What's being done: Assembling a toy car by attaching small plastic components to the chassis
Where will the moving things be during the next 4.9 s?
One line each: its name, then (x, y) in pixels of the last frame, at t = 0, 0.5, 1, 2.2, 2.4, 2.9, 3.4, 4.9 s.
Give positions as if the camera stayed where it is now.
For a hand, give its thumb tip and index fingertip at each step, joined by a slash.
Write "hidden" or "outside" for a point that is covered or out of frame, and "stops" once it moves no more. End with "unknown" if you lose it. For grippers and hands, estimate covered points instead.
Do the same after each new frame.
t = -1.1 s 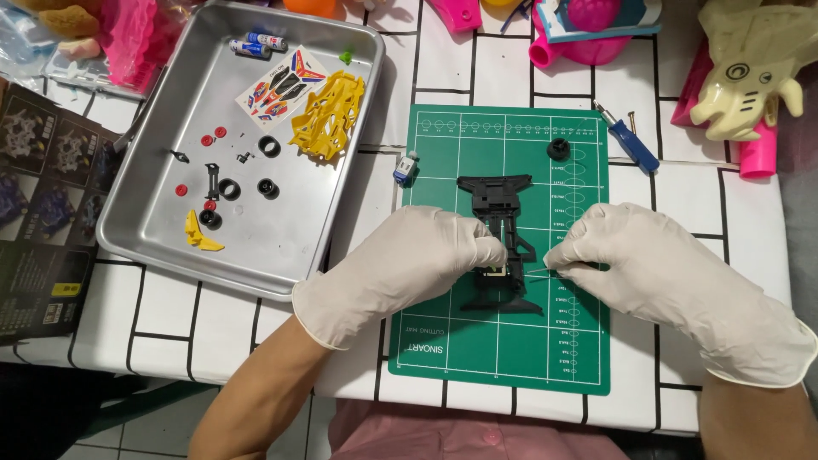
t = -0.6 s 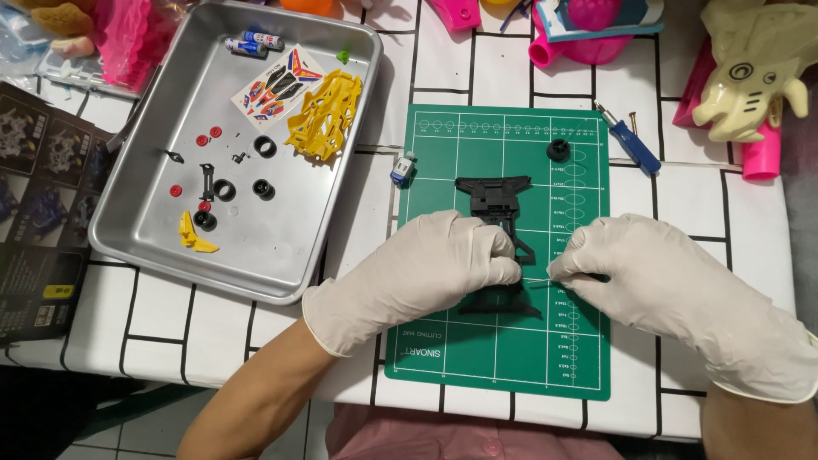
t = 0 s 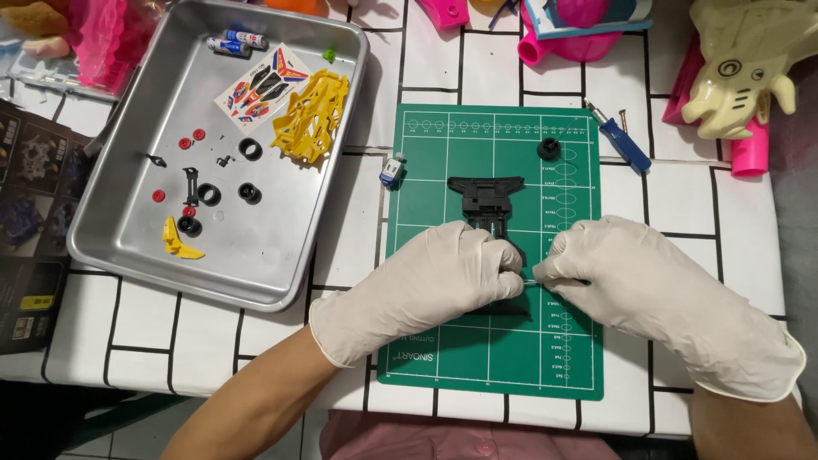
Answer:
black toy car chassis: (488, 245) (491, 244) (488, 245) (486, 201) (483, 193) (478, 195) (482, 197) (475, 182)
thin metal axle rod: (537, 282) (525, 282) (515, 282) (541, 250) (528, 246) (517, 241) (517, 247) (505, 233)
left hand: (496, 275)/(498, 283) (511, 275)/(502, 288) (495, 283)/(456, 227) (512, 243)/(507, 196) (505, 242)/(504, 196) (506, 245)/(497, 191) (507, 249)/(496, 189) (497, 215)/(487, 174)
right hand: (556, 281)/(554, 293) (540, 287)/(536, 293) (532, 283)/(528, 290) (565, 251)/(545, 242) (545, 251)/(532, 243) (537, 250)/(525, 239) (532, 255)/(521, 246) (519, 233)/(504, 233)

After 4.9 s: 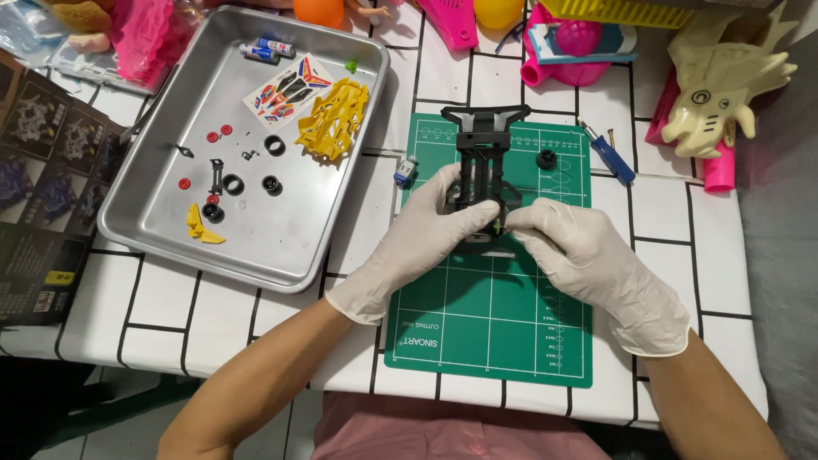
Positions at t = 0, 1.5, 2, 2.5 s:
left hand: (501, 208)/(492, 175) (490, 222)/(482, 169) stops
right hand: (519, 228)/(506, 227) (541, 242)/(526, 216) (533, 239)/(523, 217) (537, 228)/(521, 214)

